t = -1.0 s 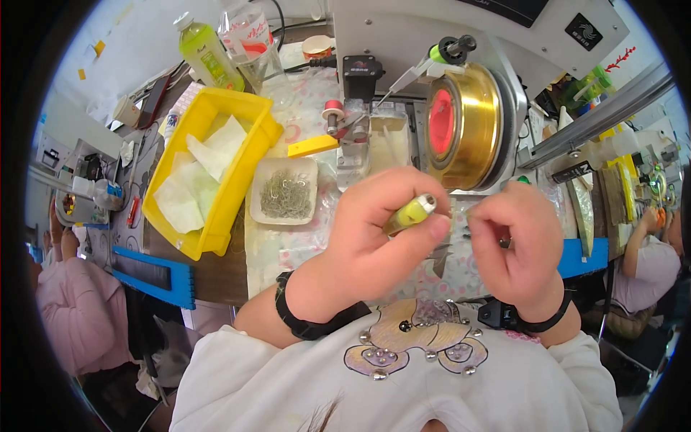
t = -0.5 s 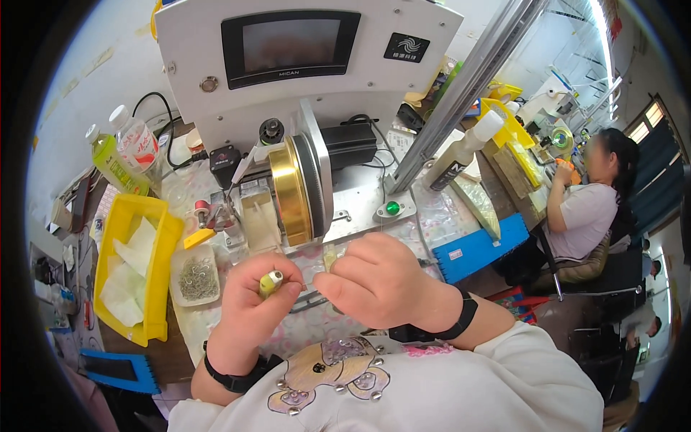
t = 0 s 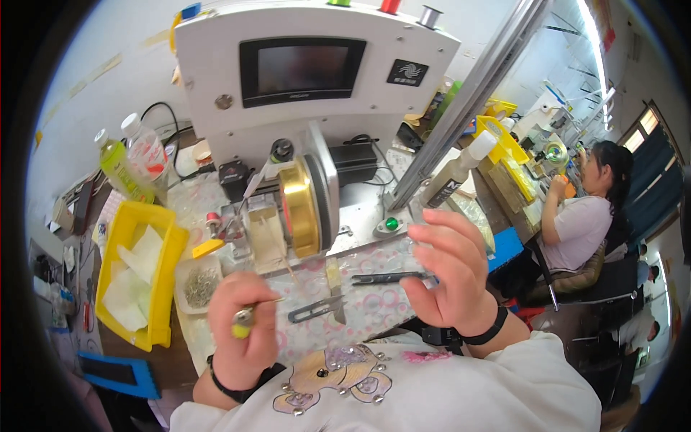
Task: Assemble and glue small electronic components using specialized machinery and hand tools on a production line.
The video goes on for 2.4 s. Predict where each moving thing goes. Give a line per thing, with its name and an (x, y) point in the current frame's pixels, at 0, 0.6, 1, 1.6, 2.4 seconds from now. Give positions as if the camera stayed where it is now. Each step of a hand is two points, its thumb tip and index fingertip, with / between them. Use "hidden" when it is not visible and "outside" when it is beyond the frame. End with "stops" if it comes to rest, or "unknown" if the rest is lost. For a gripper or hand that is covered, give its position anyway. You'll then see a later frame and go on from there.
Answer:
yellow-green thread snips: (243, 321) (278, 311) (325, 310) (321, 300) (324, 301)
small metal hook with thin line: (279, 300) (326, 278) hidden hidden hidden
left hand: (266, 299)/(267, 298) (296, 294)/(295, 285) (324, 317)/(323, 305) (308, 303)/(304, 299) (309, 305)/(305, 300)
right hand: (400, 272)/(412, 246) (348, 284)/(340, 278) unknown

